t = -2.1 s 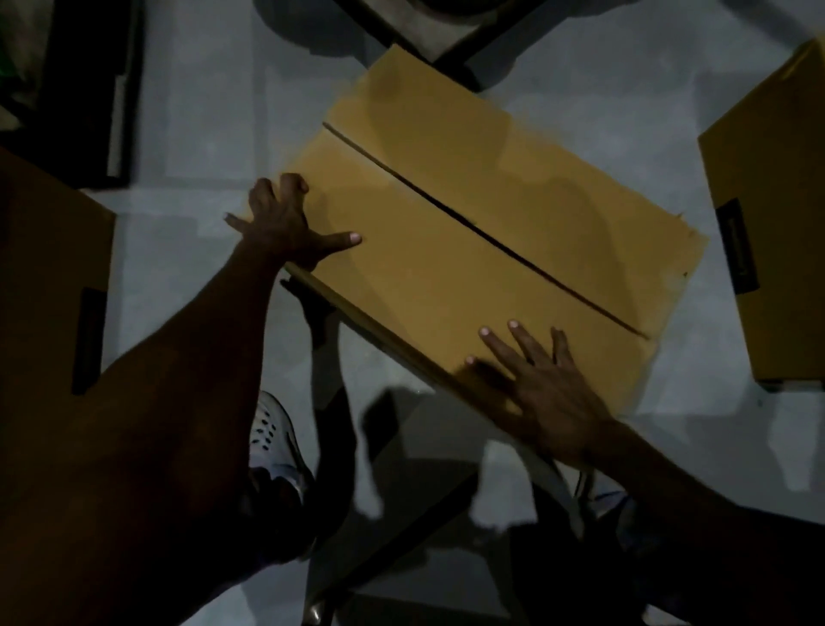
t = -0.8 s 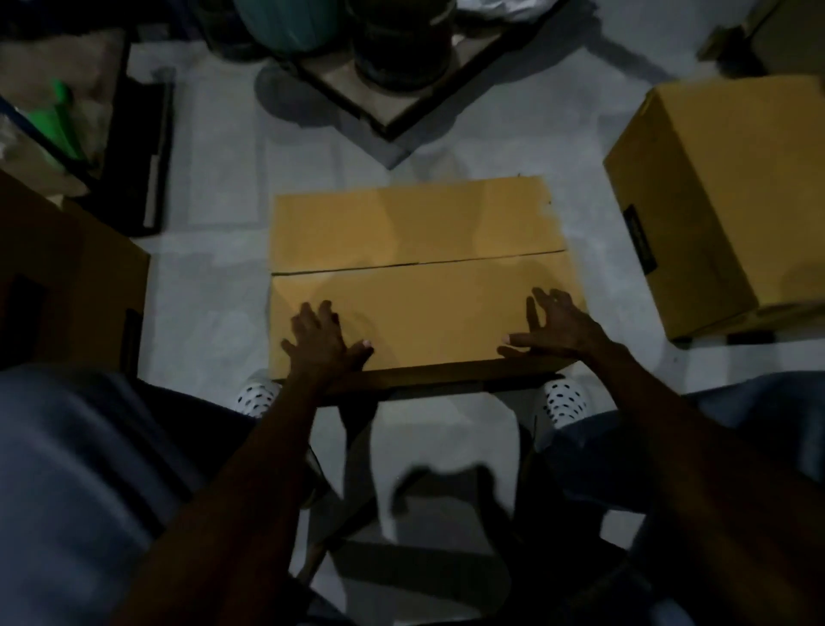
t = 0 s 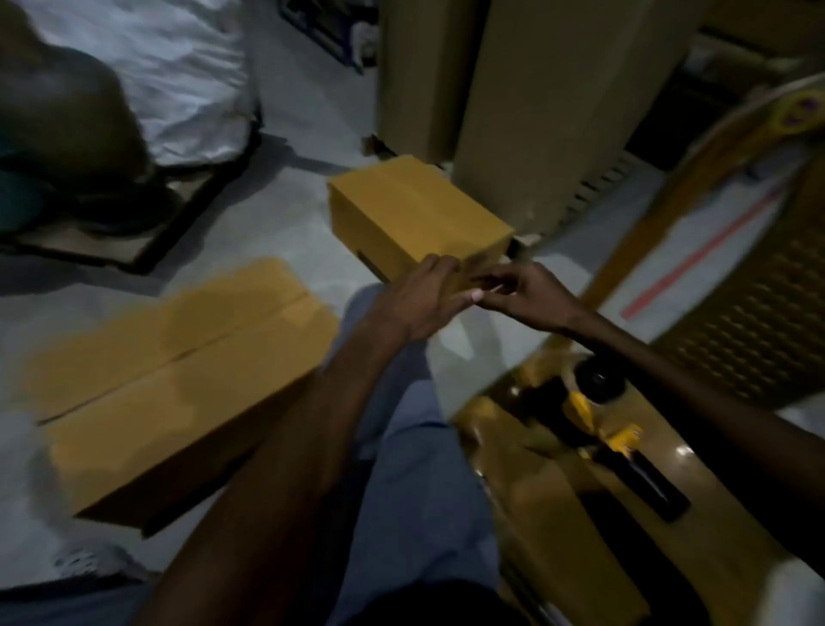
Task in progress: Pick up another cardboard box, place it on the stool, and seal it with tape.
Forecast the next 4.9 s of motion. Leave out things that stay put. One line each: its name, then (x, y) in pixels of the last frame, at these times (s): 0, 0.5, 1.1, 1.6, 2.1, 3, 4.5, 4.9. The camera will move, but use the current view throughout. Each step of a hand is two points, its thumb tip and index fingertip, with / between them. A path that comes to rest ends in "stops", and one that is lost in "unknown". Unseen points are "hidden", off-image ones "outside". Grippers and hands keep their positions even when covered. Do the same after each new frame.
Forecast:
yellow and black tape dispenser: (603, 423) (609, 414) (605, 418) (541, 315) (234, 149) (122, 229) stops
left hand: (478, 288)/(460, 262) (566, 412)/(548, 382) (546, 463)/(554, 402) (487, 342)/(477, 312) (211, 249)/(220, 247) (49, 282)/(83, 280) (86, 309)/(101, 292) (92, 291)/(108, 296)
right hand: (467, 292)/(469, 281) (632, 422)/(631, 417) (607, 434)/(622, 483) (553, 329)/(538, 358) (295, 190)/(302, 230) (173, 282)/(179, 278) (184, 279)/(184, 269) (182, 277)/(181, 265)

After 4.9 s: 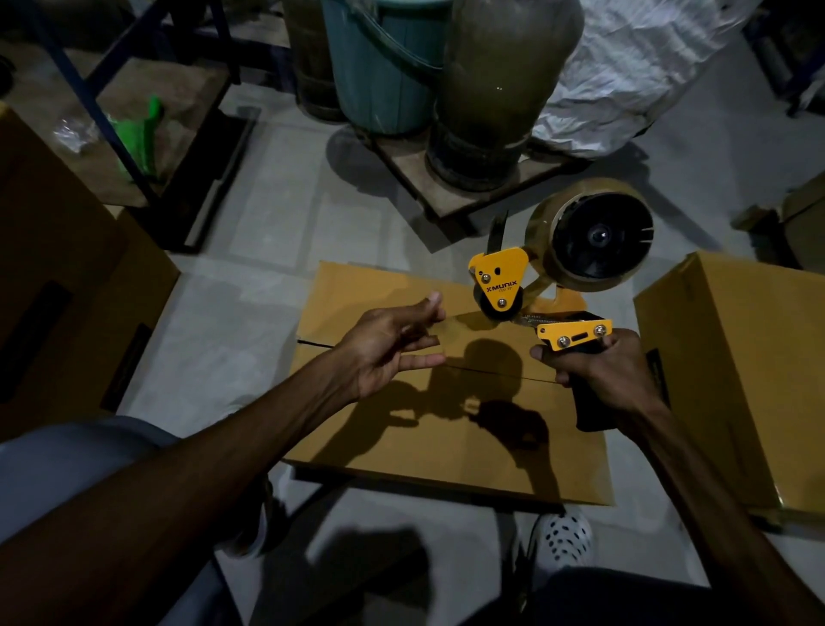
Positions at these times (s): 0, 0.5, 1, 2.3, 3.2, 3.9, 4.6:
brown cardboard box: (449, 390) (449, 390) (449, 390) (449, 390) (449, 390) (421, 366) (414, 362)
yellow and black tape dispenser: (557, 284) (552, 302) (519, 337) (402, 335) (389, 345) (362, 327) (480, 357)
left hand: (440, 306)/(447, 317) (426, 333)/(427, 319) (343, 335)/(337, 313) (289, 340)/(279, 324) (309, 342)/(304, 345) (283, 317)/(275, 331) (287, 322)/(269, 316)
right hand: (536, 354)/(546, 338) (543, 373)/(553, 353) (532, 373)/(547, 367) (445, 349)/(447, 356) (434, 369)/(435, 355) (406, 355)/(406, 348) (501, 391)/(507, 383)

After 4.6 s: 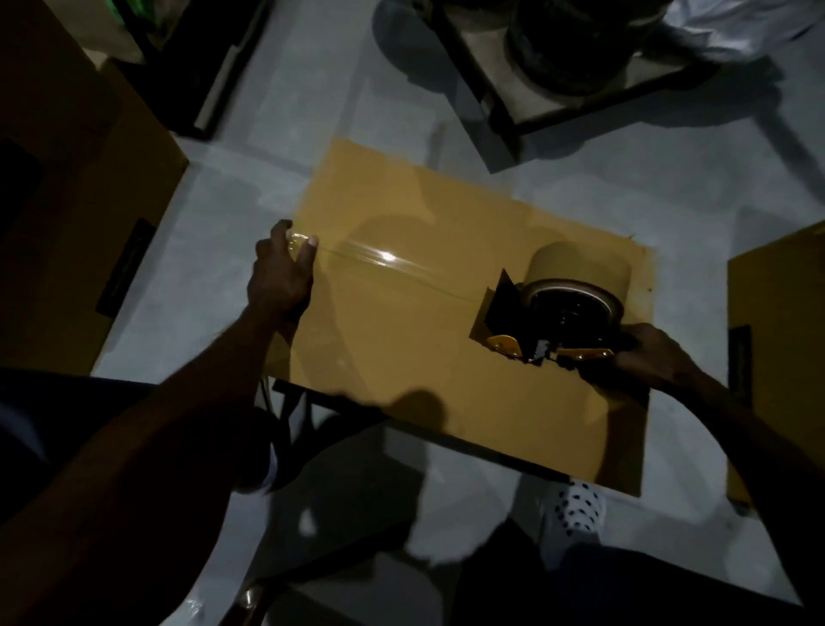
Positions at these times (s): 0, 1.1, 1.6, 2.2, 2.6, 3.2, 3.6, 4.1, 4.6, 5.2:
brown cardboard box: (470, 310) (385, 314) (369, 311) (366, 302) (367, 301) (359, 292) (357, 287) stops
yellow and black tape dispenser: (557, 314) (449, 307) (456, 316) (516, 351) (516, 355) (621, 403) (605, 398) (622, 427) (600, 431) (653, 422)
left hand: (313, 238)/(291, 227) (355, 273)/(309, 228) (356, 301)/(356, 264) (414, 346)/(423, 309) (423, 354)/(433, 318) (425, 355)/(433, 316) (513, 398)/(526, 359) (527, 411)/(532, 357) (537, 427)/(534, 356) (536, 433)/(536, 356)
right hand: (580, 361)/(587, 351) (477, 358)/(491, 366) (492, 371)/(502, 371) (555, 415)/(566, 419) (550, 412)/(563, 418) (648, 465)/(679, 486) (639, 472)/(637, 470) (654, 478)/(682, 491) (654, 477)/(658, 470) (661, 483)/(678, 501)

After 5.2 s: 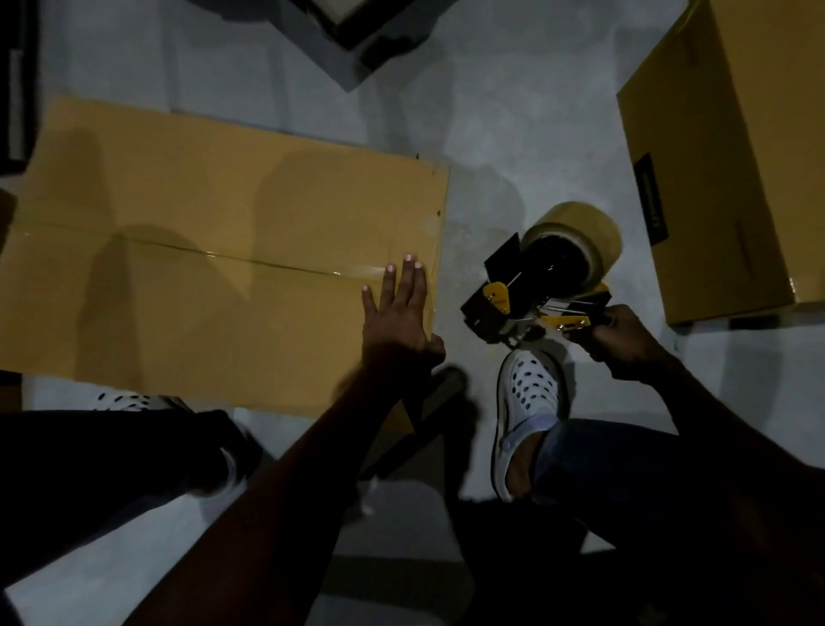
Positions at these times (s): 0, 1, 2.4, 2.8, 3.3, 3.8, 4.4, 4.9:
brown cardboard box: (222, 258) (284, 234) (245, 230) stops
yellow and black tape dispenser: (548, 281) (489, 153) (404, 223) (410, 266) (361, 346) (340, 371) (366, 352) (367, 345)
left hand: (441, 334)/(417, 261) (283, 369)/(286, 313) (235, 340)/(236, 343) (156, 385)/(142, 403) (201, 450)/(202, 465) (215, 436)/(224, 458) (228, 428)/(223, 441) (247, 423)/(214, 397)
right hand: (571, 334)/(585, 344) (490, 282)/(481, 281) (435, 322)/(429, 329) (458, 331)/(480, 340) (420, 373)/(445, 372) (407, 375)/(432, 374) (410, 375)/(433, 355) (410, 363)/(419, 355)

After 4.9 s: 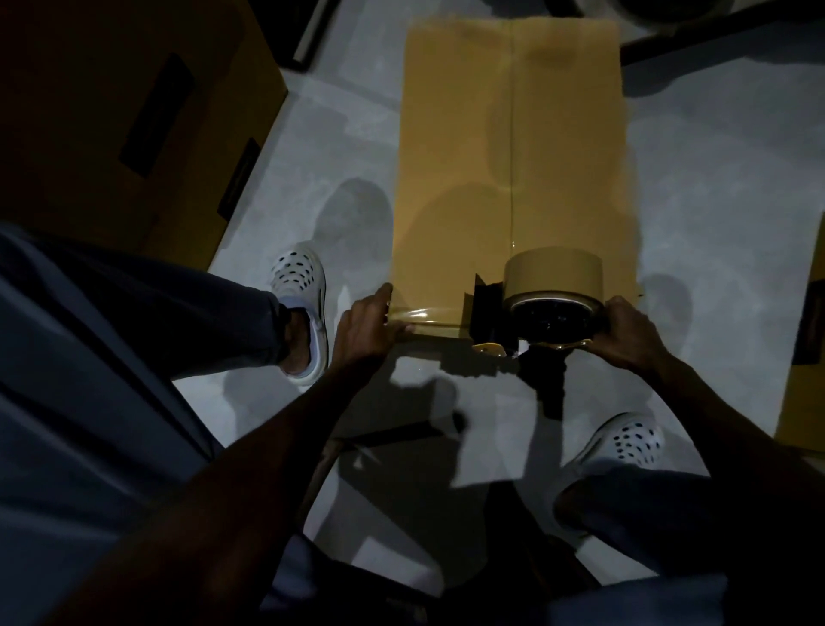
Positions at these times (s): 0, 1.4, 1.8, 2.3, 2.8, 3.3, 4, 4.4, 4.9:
brown cardboard box: (513, 174) (488, 153) (486, 159) (461, 148) (461, 150) (457, 153) (446, 152) stops
yellow and black tape dispenser: (544, 307) (538, 298) (539, 304) (453, 315) (474, 292) (578, 313) (534, 315) (529, 317) (555, 347)
left hand: (412, 322)/(393, 292) (368, 268)/(352, 217) (434, 284)/(441, 239) (396, 261)/(404, 219) (394, 261)/(405, 218) (415, 272)/(406, 219) (430, 279)/(450, 241) (449, 293)/(459, 238) (483, 296)/(464, 230)
right hand: (570, 338)/(589, 333) (559, 348)/(576, 350) (560, 357)/(583, 360) (507, 353)/(526, 353) (511, 348)/(520, 350) (588, 374)/(603, 381) (574, 381)/(575, 387) (563, 382)/(564, 387) (604, 391)/(609, 392)

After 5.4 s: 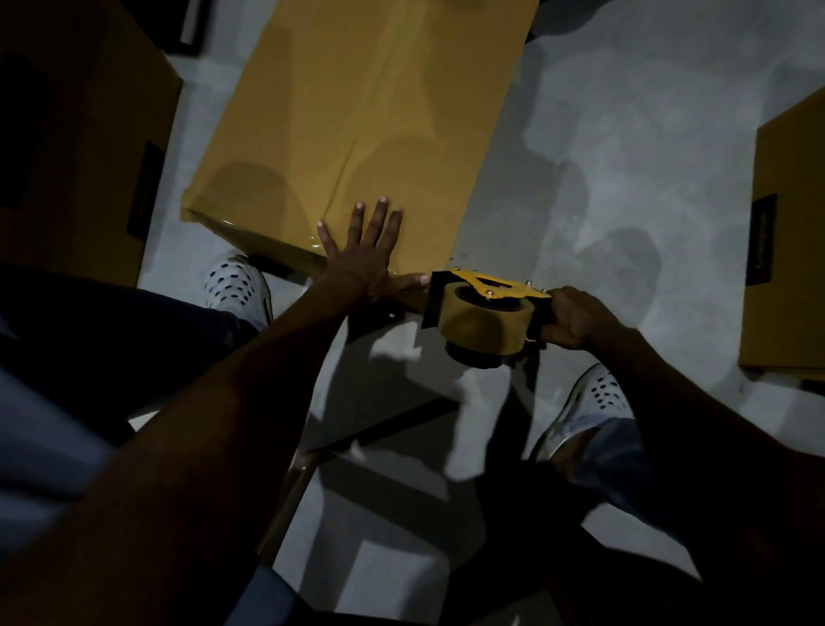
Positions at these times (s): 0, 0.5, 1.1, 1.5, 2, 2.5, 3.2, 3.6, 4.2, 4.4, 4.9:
brown cardboard box: (361, 123) (361, 125) (365, 119) (367, 115) (368, 111) (430, 149) (482, 164) (486, 150) (502, 125) (504, 113) (539, 191)
yellow and black tape dispenser: (487, 312) (573, 333) (535, 267) (516, 216) (481, 196) (629, 191) (549, 210) (506, 216) (571, 197) (597, 161) (607, 231)
left hand: (429, 275)/(398, 209) (437, 280)/(397, 207) (455, 271)/(399, 226) (295, 201)/(242, 174) (281, 201)/(199, 157) (403, 278)/(316, 237) (400, 226)/(363, 196) (368, 142)/(331, 80) (334, 124)/(295, 88) (353, 165)/(307, 157) (427, 269)/(410, 299)
right hand: (530, 330)/(543, 321) (614, 376)/(623, 380) (540, 341)/(538, 341) (482, 293)/(483, 282) (453, 274)/(455, 261) (572, 276)/(575, 254) (476, 274)/(478, 267) (430, 258)/(438, 260) (487, 245)/(504, 241) (517, 218)/(540, 208) (524, 284)/(541, 276)

